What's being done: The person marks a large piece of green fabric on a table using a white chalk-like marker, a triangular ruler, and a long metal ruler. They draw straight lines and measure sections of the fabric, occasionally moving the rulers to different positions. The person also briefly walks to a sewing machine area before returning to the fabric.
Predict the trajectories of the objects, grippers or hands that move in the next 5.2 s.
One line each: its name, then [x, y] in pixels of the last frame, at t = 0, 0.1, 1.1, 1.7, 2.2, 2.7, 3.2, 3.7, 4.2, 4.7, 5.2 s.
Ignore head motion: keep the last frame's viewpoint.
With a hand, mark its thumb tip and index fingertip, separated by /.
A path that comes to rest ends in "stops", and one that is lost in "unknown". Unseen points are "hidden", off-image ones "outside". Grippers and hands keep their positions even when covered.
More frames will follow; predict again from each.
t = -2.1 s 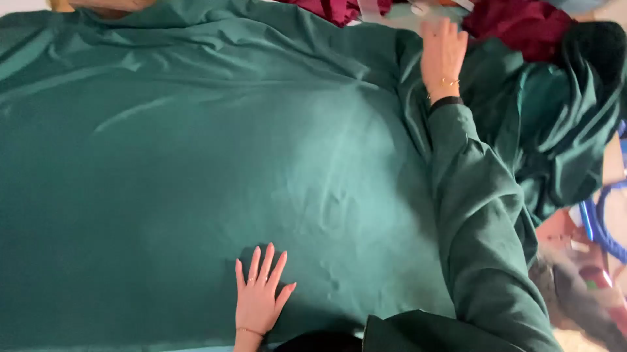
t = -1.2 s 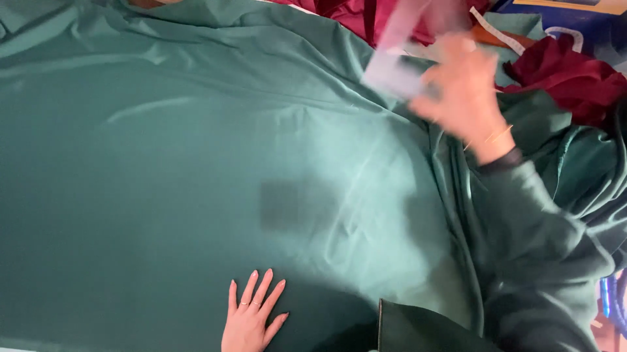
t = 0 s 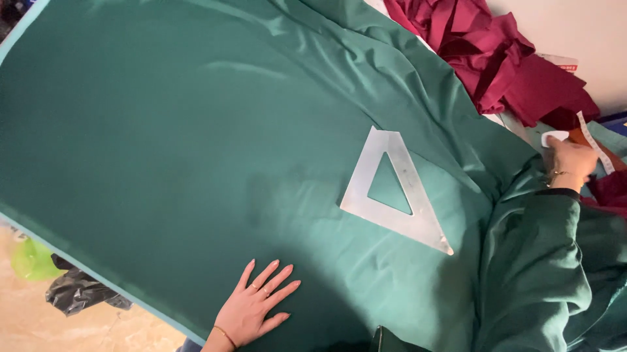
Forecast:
translucent triangular ruler: [390, 190] [390, 190] [248, 213] [64, 189] outside [18, 158] outside outside outside outside outside
white tailor's chalk: [554, 138] [561, 127] [216, 228] [25, 216] outside [29, 207] [9, 191] [0, 186] [12, 194] outside outside
left hand: [290, 316]/[300, 281] [291, 317]/[299, 282] outside/[103, 316] [0, 336]/outside outside [20, 112]/[1, 82] outside outside outside outside outside
right hand: [544, 133]/[558, 151] [558, 131]/[563, 137] [211, 231]/[221, 217] [20, 215]/[25, 201] outside [26, 207]/[36, 210] [3, 193]/[17, 195] outside/[9, 189] [6, 194]/[20, 195] outside/[1, 188] outside/[6, 186]

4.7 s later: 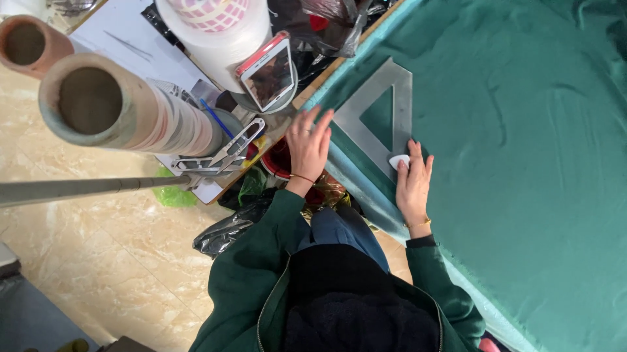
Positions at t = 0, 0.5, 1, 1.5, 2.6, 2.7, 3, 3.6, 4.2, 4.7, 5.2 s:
white tailor's chalk: [400, 162] [405, 159] [412, 157] [441, 149] [444, 134] [414, 111] [378, 76] [360, 84] [352, 90] [397, 66] [452, 139]
left hand: [329, 128]/[333, 112] [345, 135]/[349, 115] [344, 137]/[347, 116] [393, 186]/[389, 160] [385, 157]/[364, 104] [385, 159]/[362, 104] [390, 156]/[363, 103] [387, 155]/[360, 101] [388, 153]/[359, 99] [389, 153]/[362, 100] [391, 155]/[365, 101]
right hand: [400, 162]/[402, 161] [406, 158]/[405, 160] [415, 155]/[410, 159] [446, 149]/[444, 150] [443, 136]/[447, 133] [411, 116]/[416, 109] [376, 76]/[377, 77] [357, 79]/[358, 79] [350, 88]/[354, 87] [401, 57]/[399, 63] [456, 135]/[452, 138]

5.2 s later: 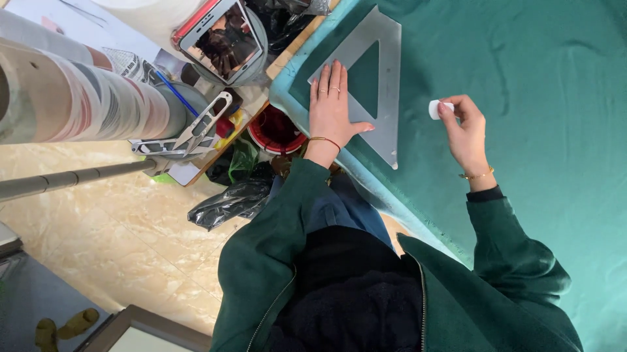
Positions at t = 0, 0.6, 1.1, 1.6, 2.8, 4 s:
white tailor's chalk: [439, 110] [325, 58] [315, 58] outside [320, 96] hidden
left hand: [375, 127]/[343, 67] [369, 127]/[341, 68] [368, 129]/[339, 68] [371, 127]/[339, 63] [329, 105]/[328, 75] [341, 119]/[347, 92]
right hand: [443, 105]/[439, 108] [326, 59]/[326, 58] [318, 59]/[326, 56] outside [333, 113]/[319, 101] [399, 207]/[396, 201]

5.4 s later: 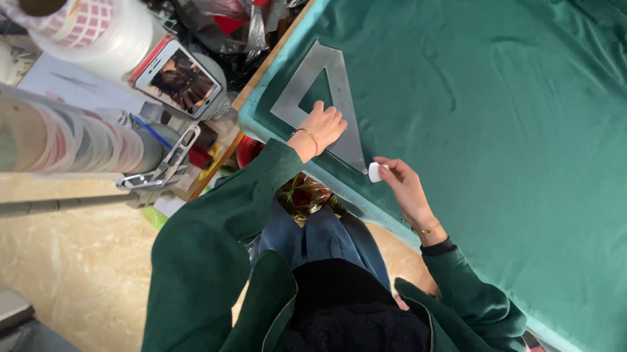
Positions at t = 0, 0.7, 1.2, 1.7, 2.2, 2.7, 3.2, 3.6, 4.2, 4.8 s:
translucent triangular ruler: [321, 103] [408, 194] [462, 177] [525, 114] [520, 127] stops
white tailor's chalk: [376, 172] [432, 246] [478, 213] [531, 164] stops
long metal ruler: hidden hidden hidden hidden outside outside outside [601, 64] [582, 56] [546, 60]
left hand: [314, 136]/[334, 128] [420, 231]/[423, 235] [436, 244]/[460, 218] [466, 225]/[465, 190] [465, 225]/[458, 198] [467, 223]/[457, 196] [473, 222]/[465, 195] [475, 223]/[463, 194] [481, 227]/[464, 199] [455, 243]/[455, 220]
right hand: [379, 167]/[378, 171] [442, 247]/[435, 245] [487, 216]/[482, 222] [559, 151]/[568, 142] outside outside outside [527, 21]/outside outside [583, 63]/[586, 77]

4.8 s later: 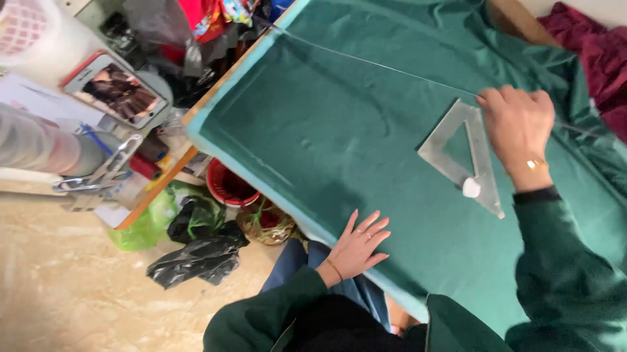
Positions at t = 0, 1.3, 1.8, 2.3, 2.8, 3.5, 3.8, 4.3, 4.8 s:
white tailor's chalk: [471, 187] [471, 187] [471, 187] [471, 187] [471, 187] [471, 187] [458, 187] [439, 198] [263, 163]
long metal ruler: [460, 91] [376, 241] [377, 243] [379, 242] [379, 244] stops
left hand: [388, 256]/[388, 234] [304, 208]/[296, 180] [303, 208]/[298, 181] [307, 205]/[299, 181] [312, 208]/[307, 181] [306, 207]/[305, 185] [299, 206]/[296, 185] [260, 164]/[256, 173] [249, 145]/[234, 139]
right hand: [484, 93]/[487, 105] [390, 267]/[405, 259] [389, 267]/[406, 262] [397, 267]/[413, 259] [411, 272]/[422, 263] [425, 266]/[434, 258] [466, 198]/[474, 187] [431, 197]/[433, 203] [251, 168]/[253, 158]

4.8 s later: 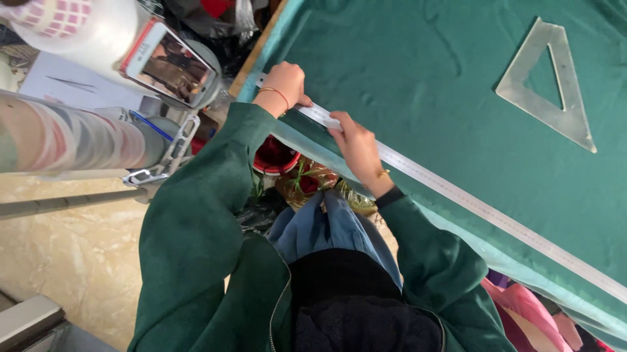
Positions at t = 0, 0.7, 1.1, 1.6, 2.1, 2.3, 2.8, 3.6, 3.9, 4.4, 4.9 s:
white tailor's chalk: [333, 123] hidden hidden [380, 160] hidden hidden hidden [553, 267] [476, 220] [515, 243] [555, 265]
left hand: [312, 106]/[296, 101] [302, 103]/[297, 94] [306, 109]/[297, 100] [383, 153]/[401, 154] [388, 152]/[407, 172] [408, 167]/[390, 160] [436, 189]/[469, 203] [460, 193]/[455, 191] [468, 209]/[497, 217] [469, 209]/[496, 221] [557, 249]/[575, 266]
right hand: [331, 129]/[332, 118] [290, 106]/[283, 120] [415, 179]/[398, 174] [392, 168]/[382, 162] [498, 233]/[487, 221] [561, 283]/[550, 250] [439, 192]/[433, 187] [587, 297]/[570, 272] [501, 233]/[493, 224] [560, 270]/[553, 259] [582, 281]/[573, 272]

